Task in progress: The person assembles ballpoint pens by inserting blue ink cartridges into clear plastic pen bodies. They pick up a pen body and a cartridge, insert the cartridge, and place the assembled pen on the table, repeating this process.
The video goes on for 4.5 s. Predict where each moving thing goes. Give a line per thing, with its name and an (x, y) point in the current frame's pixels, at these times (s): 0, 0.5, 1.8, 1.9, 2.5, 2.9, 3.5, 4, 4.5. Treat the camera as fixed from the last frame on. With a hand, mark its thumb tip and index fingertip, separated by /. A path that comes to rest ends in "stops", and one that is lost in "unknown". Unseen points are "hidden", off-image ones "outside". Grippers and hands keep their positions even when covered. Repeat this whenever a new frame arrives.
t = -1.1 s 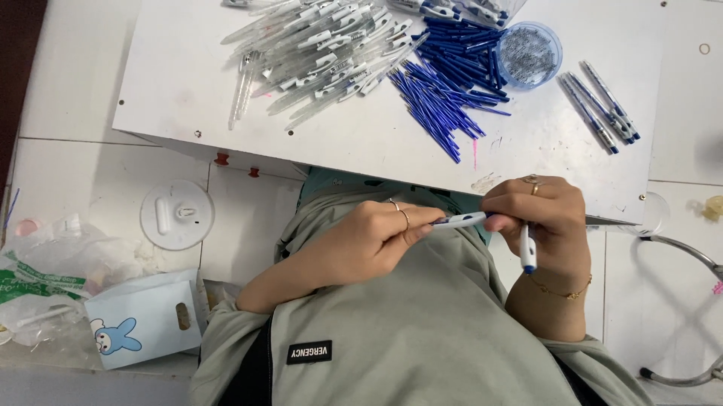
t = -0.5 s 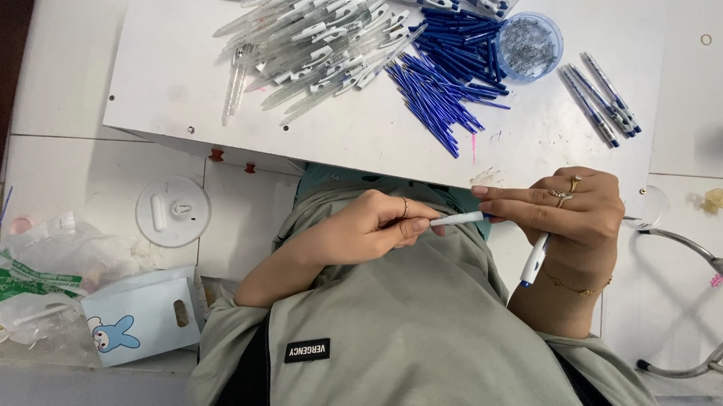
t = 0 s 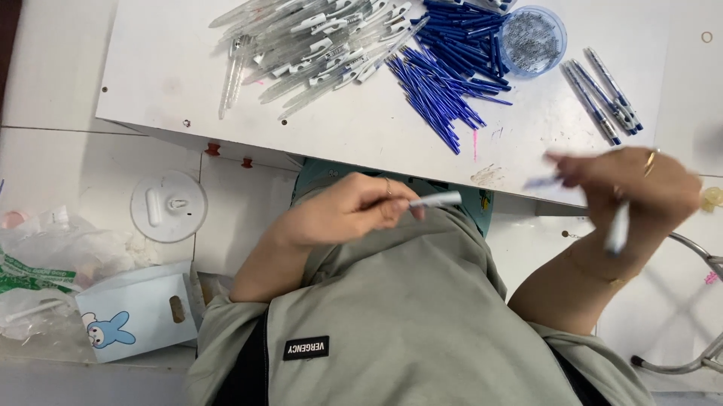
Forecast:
clear pen body with white clip: (420, 202) (410, 174) (366, 142) (367, 139) (371, 132) (362, 116) (348, 107) (323, 90) (313, 88)
assembled white and blue pen: (619, 222) (568, 58) (467, 134) (487, 131) (469, 155) (531, 136) (558, 78) (485, 120) (532, 91)
dark blue pen plunger: (543, 180) (538, 45) hidden hidden hidden hidden hidden hidden hidden
thin blue ink cartridge: hidden hidden (425, 145) (432, 141) (429, 139) (483, 97) hidden hidden hidden
left hand: (407, 207)/(426, 218) (400, 181)/(420, 190) (383, 137)/(390, 138) (374, 133)/(387, 133) (376, 127)/(390, 128) (361, 112)/(383, 109) (343, 101)/(367, 95) (323, 94)/(337, 84) (323, 92)/(322, 74)
right hand: (564, 168)/(560, 160) (548, 52)/(554, 78) (438, 138)/(433, 139) (444, 138)/(445, 136) (454, 151)/(442, 134) (509, 129)/(488, 105) (561, 94)/(546, 52) (474, 120)/(471, 106) (521, 88)/(528, 72)

